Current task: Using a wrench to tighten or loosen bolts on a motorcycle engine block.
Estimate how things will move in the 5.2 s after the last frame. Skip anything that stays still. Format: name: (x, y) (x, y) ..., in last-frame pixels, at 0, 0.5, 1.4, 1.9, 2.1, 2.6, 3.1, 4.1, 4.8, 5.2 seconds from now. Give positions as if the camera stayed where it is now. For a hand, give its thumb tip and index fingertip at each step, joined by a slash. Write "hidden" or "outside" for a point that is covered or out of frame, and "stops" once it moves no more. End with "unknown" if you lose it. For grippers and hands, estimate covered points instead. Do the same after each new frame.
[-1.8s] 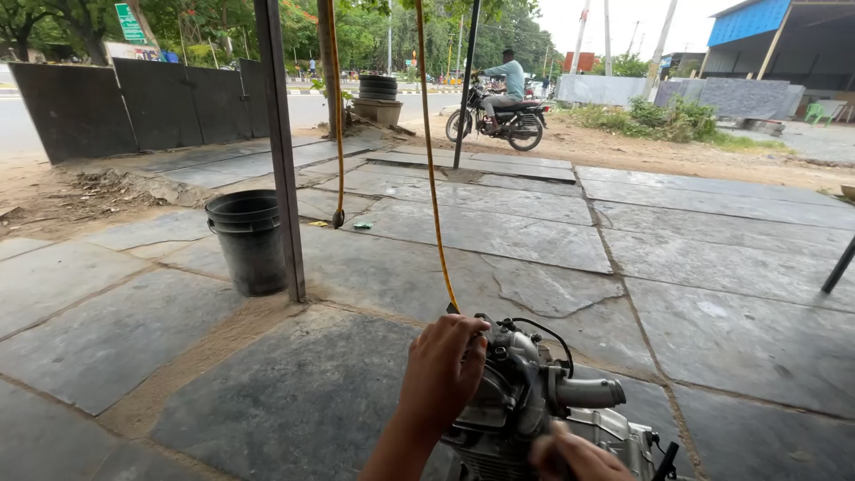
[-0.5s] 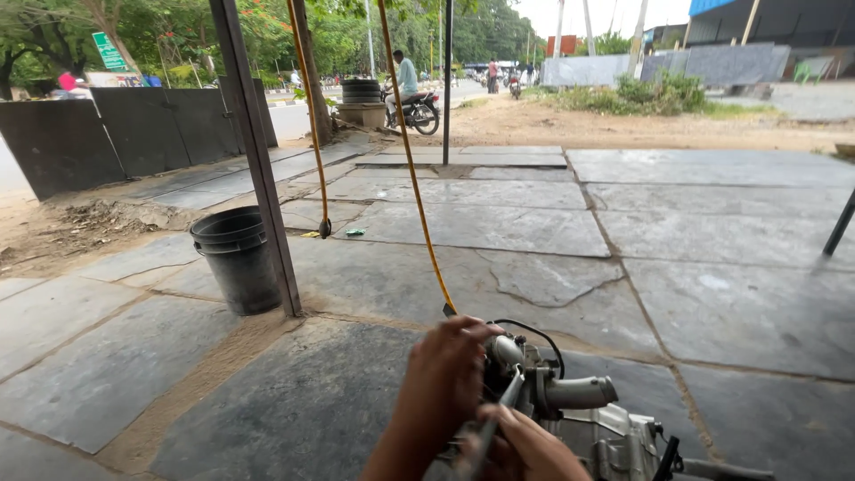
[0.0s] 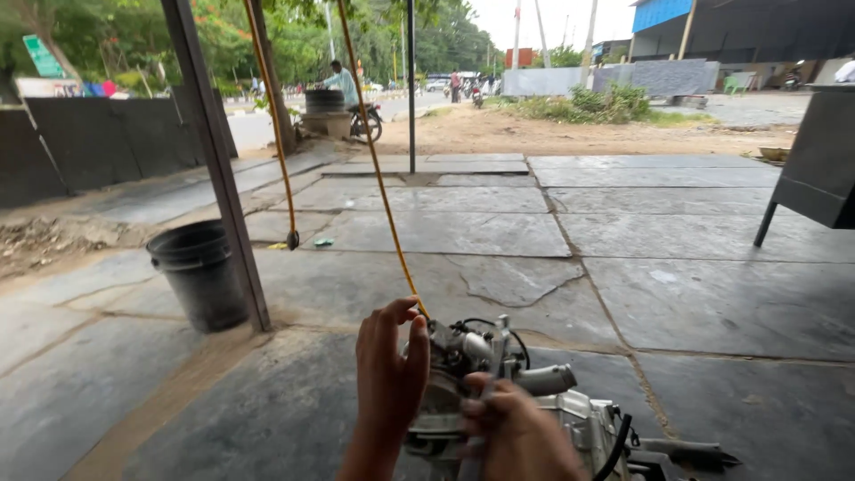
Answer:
silver ring wrench: (486, 394) (519, 400) (539, 400) (502, 428) (483, 416) (508, 400) (522, 392) (507, 398) (521, 400) (479, 425)
left hand: (416, 321)/(410, 304) (448, 350)/(445, 335) (448, 351)/(441, 331) (448, 348)/(443, 329) (441, 347)/(437, 326) (438, 348)/(434, 332) (438, 348)/(435, 331) (439, 349)/(435, 329) (498, 389)/(508, 364) (460, 349)/(478, 323)
right hand: (495, 389)/(470, 381) (527, 396)/(517, 422) (543, 400)/(528, 411) (505, 403)/(486, 426) (496, 404)/(475, 413) (516, 403)/(502, 418) (523, 392)/(513, 413) (512, 400)/(497, 416) (529, 403)/(518, 426) (488, 422)/(464, 428)

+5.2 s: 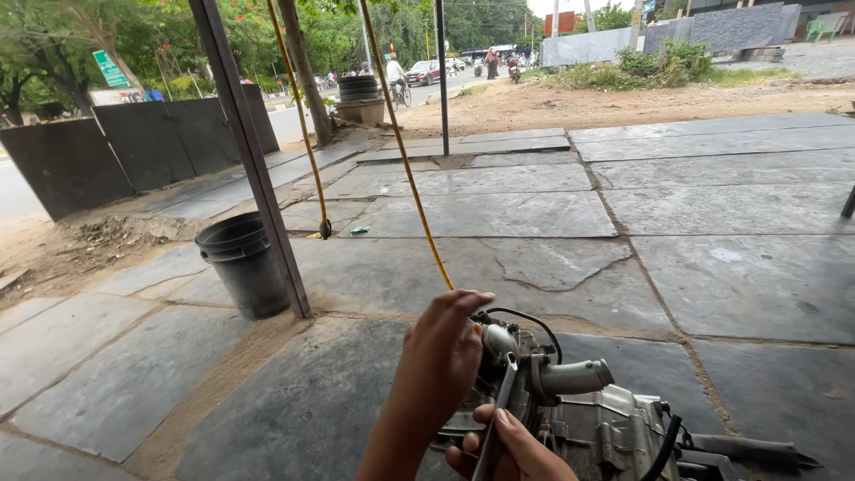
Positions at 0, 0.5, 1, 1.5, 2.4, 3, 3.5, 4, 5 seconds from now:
silver ring wrench: (497, 412) (553, 402) (550, 398) (563, 413) (512, 419) (549, 398) (507, 427) (552, 397) (514, 383)
left hand: (474, 336)/(492, 309) (470, 338)/(475, 318) (483, 362)/(515, 346) (477, 348)/(485, 323) (478, 365)/(492, 336) (490, 387)/(490, 347) (491, 398)/(492, 357) (489, 397)/(495, 361) (473, 388)/(480, 352)
right hand: (506, 408)/(481, 414) (558, 394)/(541, 395) (551, 393)/(533, 400) (574, 408)/(547, 418) (525, 394)/(500, 408) (555, 383)/(542, 411) (530, 389)/(506, 391) (551, 383)/(536, 406) (525, 376)/(497, 393)

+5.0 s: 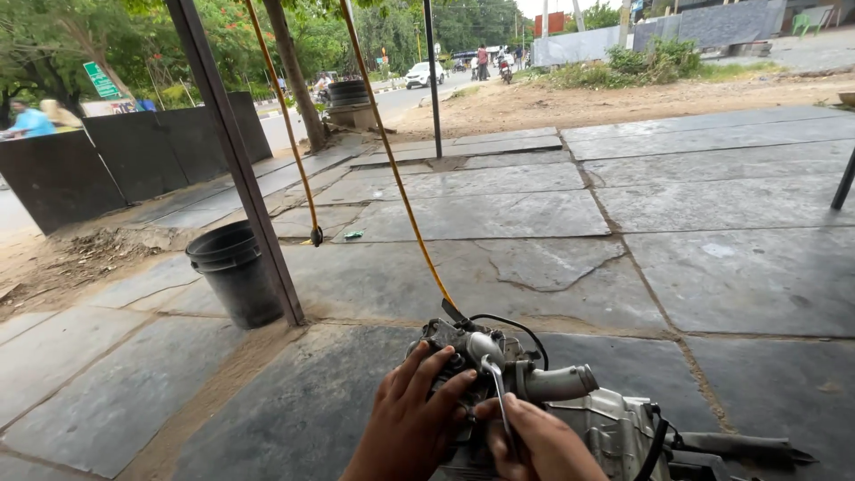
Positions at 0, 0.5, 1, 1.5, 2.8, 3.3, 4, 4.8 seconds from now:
silver ring wrench: (504, 405) (532, 409) (537, 407) (548, 417) (538, 413) (501, 444) (549, 408) (556, 422)
left hand: (462, 411)/(468, 374) (473, 420)/(480, 380) (476, 424)/(483, 383) (474, 424)/(482, 382) (473, 423)/(481, 383) (465, 425)/(475, 384) (476, 428)/(483, 386) (478, 429)/(483, 387)
right hand: (514, 397)/(486, 415) (526, 416)/(525, 378) (532, 421)/(527, 386) (555, 410)/(542, 393) (541, 408)/(529, 421) (526, 408)/(500, 410) (549, 398)/(537, 420) (559, 415)/(528, 427)

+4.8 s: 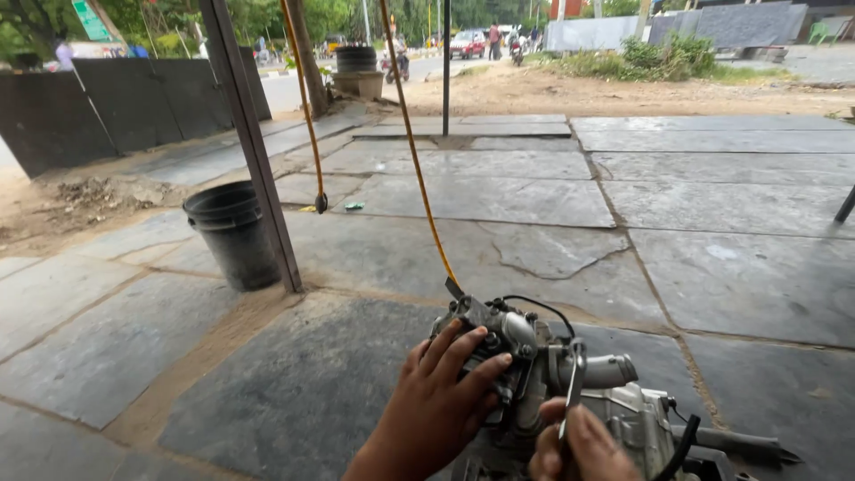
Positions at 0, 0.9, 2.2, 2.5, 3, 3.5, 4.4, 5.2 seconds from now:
silver ring wrench: (572, 398) (582, 417) (568, 396) (550, 377) (545, 376) (544, 376) (534, 373) (545, 385)
left hand: (493, 398)/(503, 357) (491, 401)/(500, 359) (513, 361)/(486, 329) (515, 365)/(488, 333) (511, 362)/(483, 330) (508, 363)/(481, 332) (503, 363)/(479, 327) (505, 370)/(487, 328)
right hand: (576, 391)/(541, 401) (601, 409)/(576, 454) (570, 386)/(554, 429) (555, 361)/(544, 398) (550, 385)/(538, 349) (549, 387)/(539, 355) (539, 383)/(527, 390) (555, 390)/(542, 401)

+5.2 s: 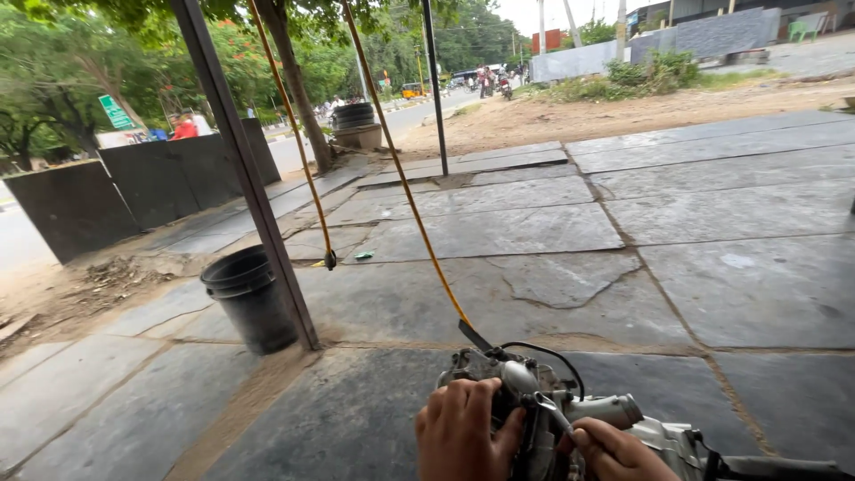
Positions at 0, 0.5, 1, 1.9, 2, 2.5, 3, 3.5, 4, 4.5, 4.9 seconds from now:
silver ring wrench: (568, 428) (570, 428) (576, 419) (544, 430) (563, 424) (565, 420) (552, 448) (554, 426) (519, 457) (562, 430) (567, 422)
left hand: (518, 421)/(494, 380) (527, 417)/(500, 385) (528, 417)/(499, 384) (522, 407)/(500, 379) (521, 412)/(508, 384) (525, 415)/(512, 392) (522, 415)/(506, 391) (518, 417)/(503, 393) (514, 417)/(497, 392) (520, 420)/(504, 394) (520, 418)/(504, 392)
right hand: (578, 432)/(569, 445) (579, 435)/(582, 454) (579, 421)/(578, 440) (551, 427)/(531, 437) (567, 425)/(556, 425) (568, 423)/(564, 430) (551, 433)/(542, 460) (561, 429)/(549, 443) (535, 440)/(507, 456) (567, 428)/(560, 456) (569, 421)/(568, 454)

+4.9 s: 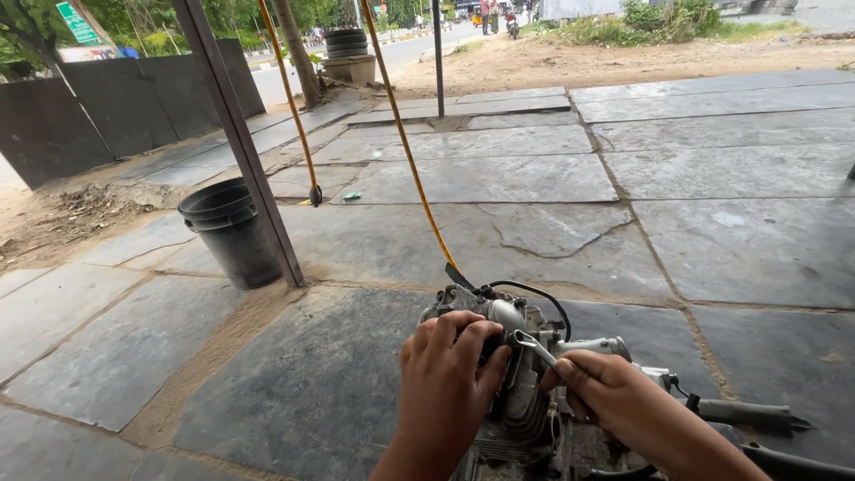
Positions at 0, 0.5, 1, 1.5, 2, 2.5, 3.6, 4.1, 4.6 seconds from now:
silver ring wrench: (553, 362) (541, 358) (539, 365) (549, 362) (546, 380) (555, 370) (538, 387) (555, 375) (556, 371)
right hand: (556, 362)/(550, 393) (553, 361)/(556, 401) (539, 371)/(520, 417) (556, 359)/(562, 411) (555, 375)/(562, 424) (563, 373)/(552, 387) (554, 387)/(537, 426) (569, 376)/(554, 406) (562, 369)/(555, 402)

